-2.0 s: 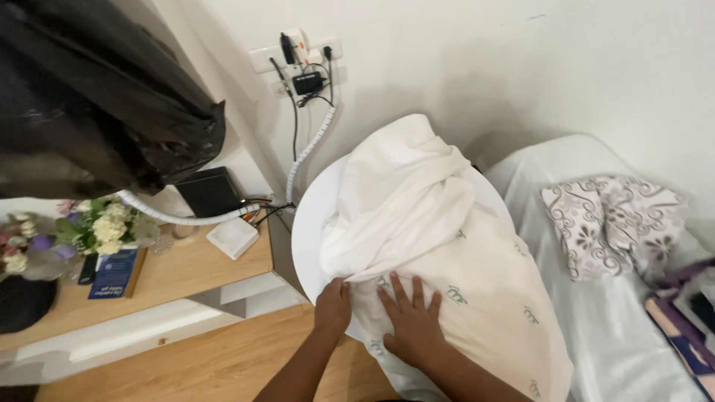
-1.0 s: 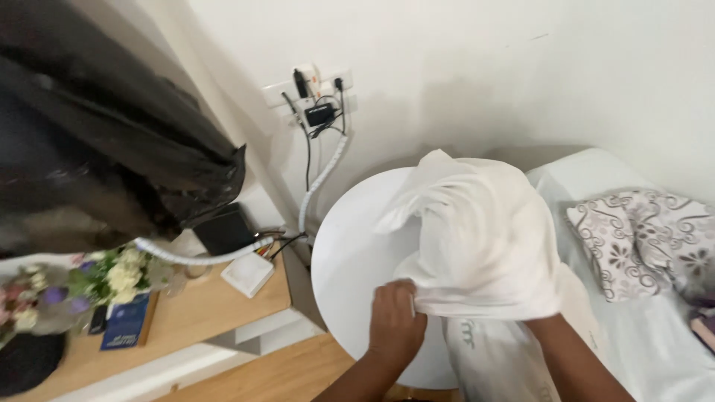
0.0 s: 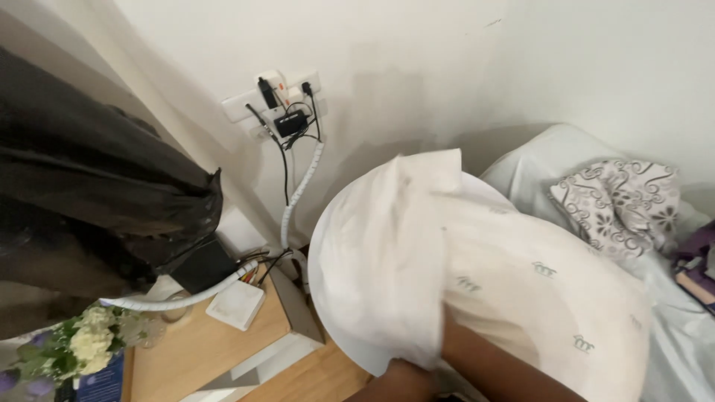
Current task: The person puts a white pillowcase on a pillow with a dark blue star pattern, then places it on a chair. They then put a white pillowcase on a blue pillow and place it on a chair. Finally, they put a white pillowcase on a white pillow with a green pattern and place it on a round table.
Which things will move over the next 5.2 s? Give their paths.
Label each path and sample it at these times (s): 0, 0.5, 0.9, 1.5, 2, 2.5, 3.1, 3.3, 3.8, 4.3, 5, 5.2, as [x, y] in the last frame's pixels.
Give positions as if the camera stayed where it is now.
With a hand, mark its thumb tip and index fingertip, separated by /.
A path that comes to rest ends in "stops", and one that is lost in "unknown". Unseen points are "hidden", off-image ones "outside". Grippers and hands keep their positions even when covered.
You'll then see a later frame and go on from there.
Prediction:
white pillowcase: [385, 255] [363, 246] [363, 243] [367, 231] [372, 238] [373, 227] [378, 226] [373, 242] [414, 256] [451, 282] [463, 223] [462, 220]
white pillow with green pattern: [525, 290] [516, 309] [509, 315] [494, 295] [495, 310] [504, 305] [541, 301] [562, 308] [601, 318] [630, 328] [547, 318] [540, 318]
right hand: [394, 328]/[389, 303] [400, 339]/[392, 322] [487, 291]/[474, 286] [472, 218]/[465, 212] [453, 243]/[474, 233] [468, 272]/[462, 247] [454, 289]/[448, 253] [442, 315]/[434, 269] [485, 293]/[488, 266] [530, 265]/[536, 255] [515, 292]/[535, 272] [455, 337]/[478, 292]

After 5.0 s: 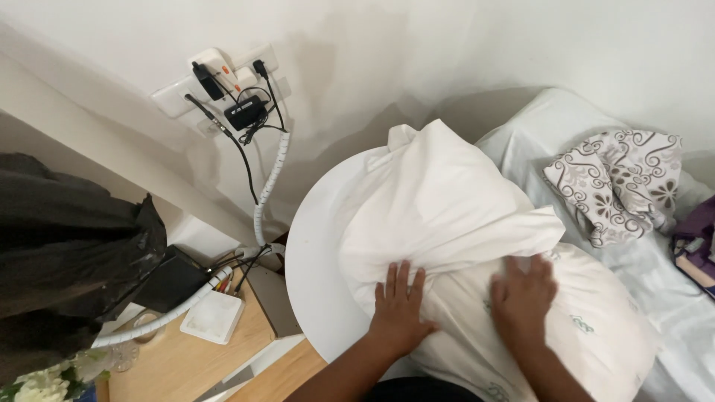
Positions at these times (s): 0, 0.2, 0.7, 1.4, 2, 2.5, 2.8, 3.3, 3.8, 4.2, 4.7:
white pillowcase: [436, 212] [435, 209] [465, 238] [510, 272] [450, 229] [419, 212] [440, 210] [431, 236] [437, 235] [446, 258] [477, 244]
white pillow with green pattern: [525, 307] [518, 311] [581, 315] [566, 317] [549, 320] [516, 299] [531, 303] [560, 310] [568, 299] [572, 301] [505, 352]
left hand: [441, 330]/[419, 272] [430, 317]/[415, 266] [526, 384]/[528, 368] [363, 208]/[379, 212] [316, 244]/[313, 237] [369, 286]/[365, 275] [403, 272]/[406, 271] [486, 306]/[490, 309] [484, 341]/[497, 320] [326, 252]/[335, 260] [313, 199]/[336, 197]
right hand: [493, 281]/[513, 259] [431, 334]/[454, 286] [451, 337]/[463, 306] [493, 351]/[505, 323] [478, 270]/[488, 246] [431, 310]/[439, 285] [424, 304]/[434, 277] [450, 288]/[460, 263] [472, 332]/[480, 308] [481, 324]/[485, 303] [495, 309]/[495, 290]

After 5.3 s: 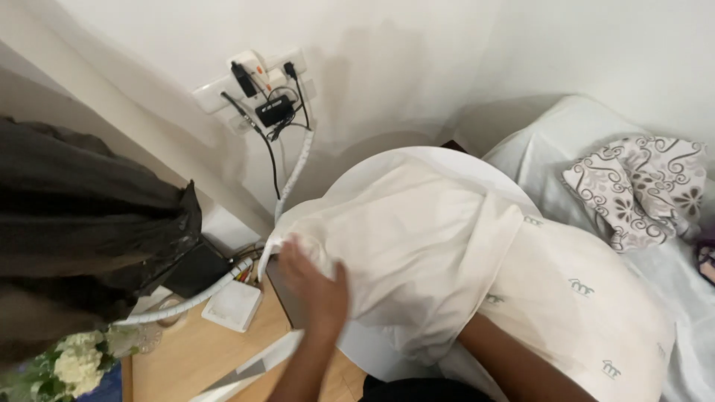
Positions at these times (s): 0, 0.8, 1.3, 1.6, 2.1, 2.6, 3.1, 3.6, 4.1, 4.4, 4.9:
white pillowcase: [402, 251] [454, 208] [430, 226] [436, 229] [448, 244] [445, 212] [399, 207] [438, 203] [491, 136] [365, 214] [366, 216]
white pillow with green pattern: [559, 301] [572, 302] [558, 310] [546, 323] [541, 341] [611, 325] [606, 366] [658, 380] [570, 299] [510, 279] [510, 272]
left hand: [341, 266]/[298, 243] [468, 332]/[466, 318] [457, 356]/[447, 326] [445, 357]/[443, 338] [445, 360]/[435, 343] [449, 321]/[446, 312] [463, 248]/[449, 200] [646, 357]/[682, 356] [431, 276]/[436, 280] [395, 323]/[393, 326] [411, 306]/[403, 300]
right hand: [523, 339]/[513, 318] [528, 240]/[512, 230] [549, 235]/[529, 226] [606, 238]/[595, 234] [572, 273]/[600, 283] [566, 286]/[558, 288] [455, 332]/[466, 343] [449, 355]/[453, 354] [451, 282]/[448, 282] [404, 364]/[395, 355] [445, 295]/[457, 252]

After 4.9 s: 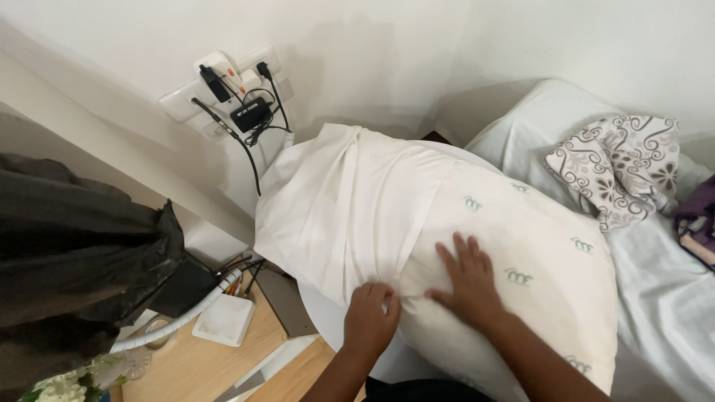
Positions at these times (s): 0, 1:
left hand: [398, 299]/[390, 294] [409, 302]/[394, 261]

